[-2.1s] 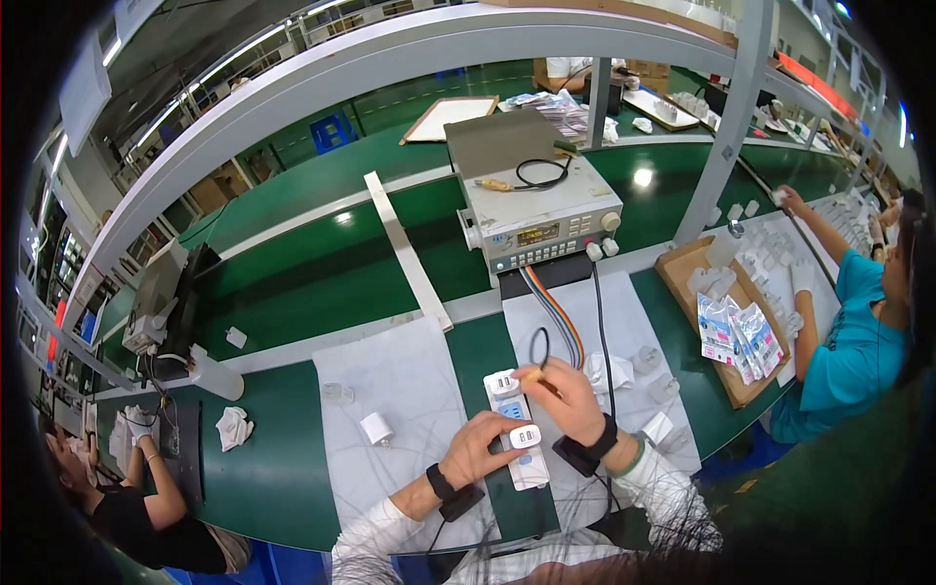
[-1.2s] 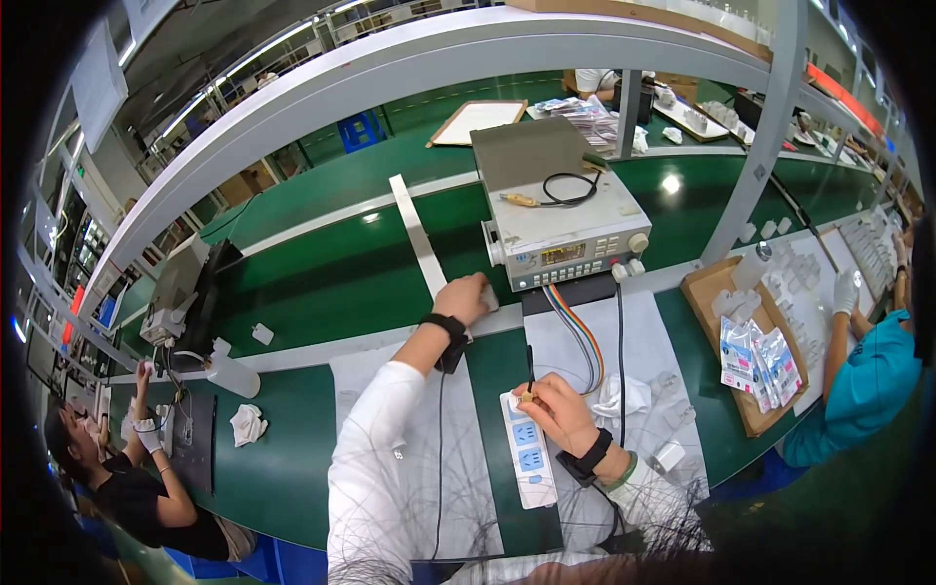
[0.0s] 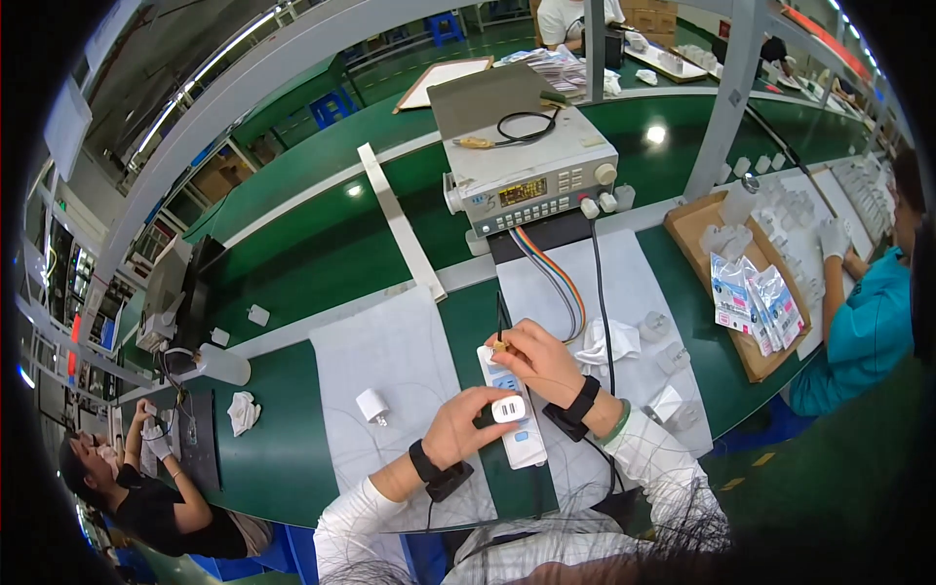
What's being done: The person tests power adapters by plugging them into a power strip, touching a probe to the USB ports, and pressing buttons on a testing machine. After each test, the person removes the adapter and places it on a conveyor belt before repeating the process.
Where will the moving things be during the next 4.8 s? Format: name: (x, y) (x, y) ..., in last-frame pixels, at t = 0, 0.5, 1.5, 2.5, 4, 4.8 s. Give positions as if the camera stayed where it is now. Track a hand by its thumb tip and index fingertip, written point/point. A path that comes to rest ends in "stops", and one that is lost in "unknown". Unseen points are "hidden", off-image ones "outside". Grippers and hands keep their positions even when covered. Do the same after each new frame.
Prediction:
test probe with yellow plug and black cable: (505, 345) (503, 347) (526, 413) (519, 407) (549, 389) (536, 407)
white USB power adapter: (493, 358) (495, 356) (460, 241) (471, 243) hidden hidden
white USB power adapter: (371, 405) (371, 405) hidden (384, 378) (497, 357) (497, 357)
left hand: (511, 426)/(510, 393) (500, 375)/(493, 343) (462, 251)/(453, 225) (399, 397)/(393, 367) (529, 429)/(531, 398) (525, 430)/(531, 395)

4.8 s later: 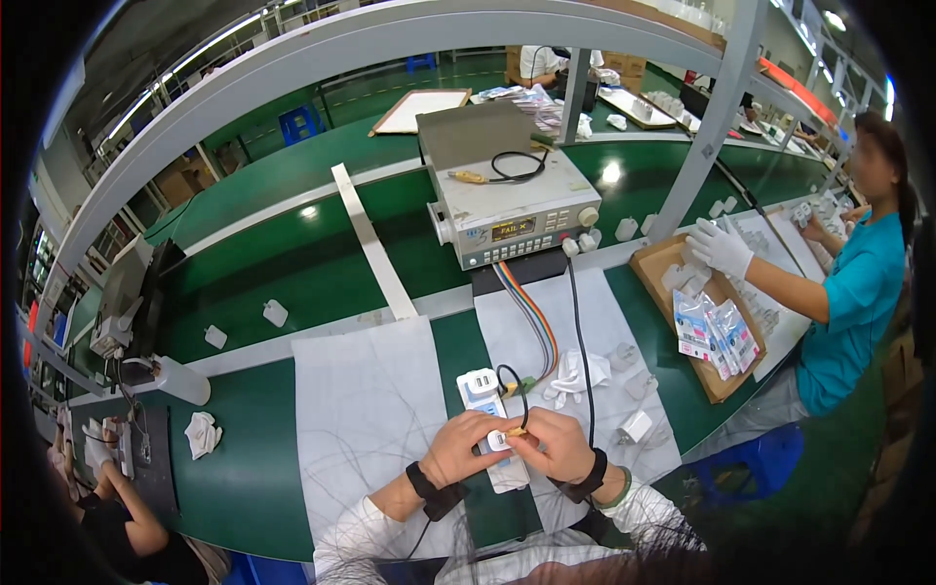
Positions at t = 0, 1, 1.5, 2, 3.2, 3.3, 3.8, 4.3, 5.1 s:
test probe with yellow plug and black cable: (516, 431) (508, 434) (508, 434) (508, 434) (507, 436) (507, 437) (493, 362) (484, 375) (489, 374)
white USB power adapter: (500, 440) (502, 436) (501, 438) (499, 436) (494, 441) (494, 440) (503, 435) (436, 406) (375, 419)
left hand: (504, 454)/(510, 420) (507, 450)/(511, 421) (507, 452)/(510, 423) (503, 452)/(505, 421) (499, 454)/(502, 426) (502, 453)/(504, 425) (510, 450)/(511, 423) (460, 426)/(453, 386) (343, 400)/(332, 366)
right hand: (510, 441)/(516, 431) (579, 318)/(571, 262) (571, 289)/(564, 232) (529, 416)/(523, 389) (499, 447)/(502, 432) (502, 443)/(501, 432) (493, 369)/(488, 366) (493, 382)/(491, 362) (552, 289)/(560, 234)

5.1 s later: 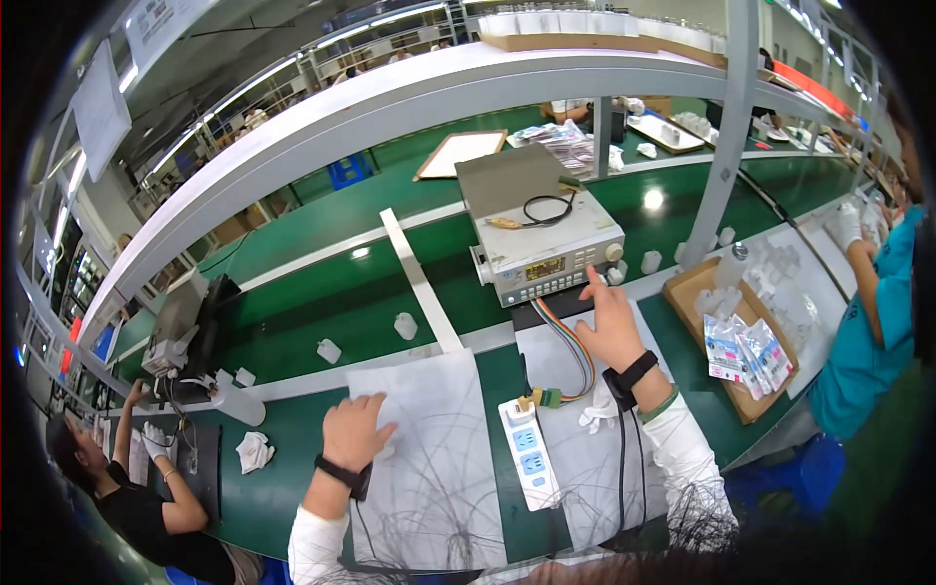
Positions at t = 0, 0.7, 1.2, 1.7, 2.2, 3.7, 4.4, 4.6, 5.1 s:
test probe with yellow plug and black cable: (524, 404) (524, 404) (524, 404) (524, 404) (524, 404) (553, 446) (539, 461) stops
white USB power adapter: (416, 445) (377, 451) stops
white USB power adapter: (519, 412) (519, 412) (519, 412) (519, 412) (519, 412) (514, 407) (460, 319) (467, 316) (487, 310)
white USB power adapter: (405, 326) (409, 319) (455, 450) (490, 447) (539, 459) (531, 463) stops
white USB power adapter: (329, 351) (329, 351) (329, 351) (329, 351) (329, 351) (329, 351) (329, 351) (329, 351) (435, 390)
left hand: (390, 429)/(380, 398) (398, 327)/(395, 316) (455, 468)/(451, 435) (491, 470)/(482, 434) (530, 476)/(538, 445) (523, 425)/(520, 399) (464, 334)/(460, 303) (464, 319)/(459, 298) (393, 331)/(395, 322)
right hand: (582, 324)/(587, 273) (568, 410)/(565, 386) (545, 418)/(537, 406) (550, 415)/(541, 406) (551, 419)/(543, 410) (555, 451)/(548, 445) (537, 468)/(531, 456) stops

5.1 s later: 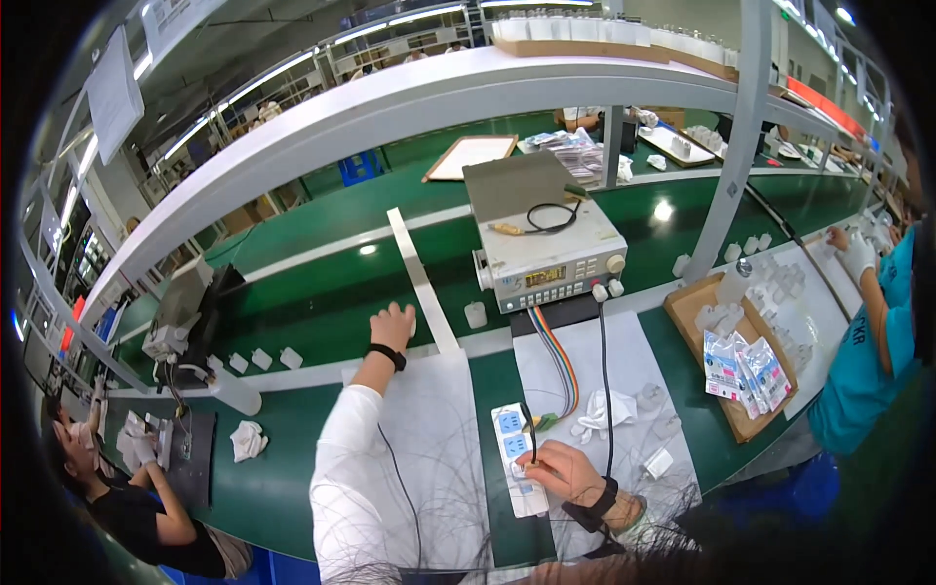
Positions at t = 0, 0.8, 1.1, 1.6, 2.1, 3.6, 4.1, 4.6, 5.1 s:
test probe with yellow plug and black cable: (531, 464) (533, 465) (533, 465) (575, 451) (522, 410) (523, 409) (517, 409) (538, 407) (536, 462)
white USB power adapter: (522, 468) (522, 468) (525, 469) (531, 466) (530, 467) (503, 311) (503, 311) (503, 311) hidden
white USB power adapter: (452, 382) (515, 416) stops
white USB power adapter: (291, 358) (291, 358) (291, 358) (291, 358) (291, 358) (469, 411) (529, 467) stops
left hand: (401, 326)/(403, 316) (512, 425)/(511, 400) (527, 479)/(528, 454) (532, 485)/(536, 457) (529, 482)/(534, 456) (458, 423)/(459, 390) (522, 481)/(528, 450) (513, 434)/(511, 408) (511, 431)/(511, 402)
right hand: (528, 473)/(521, 458) (529, 475)/(524, 460) (533, 473)/(527, 459) (550, 454)/(542, 444) (526, 413)/(519, 405) (523, 419)/(514, 402) (519, 418)/(512, 403) (534, 416)/(528, 406) (537, 471)/(531, 460)

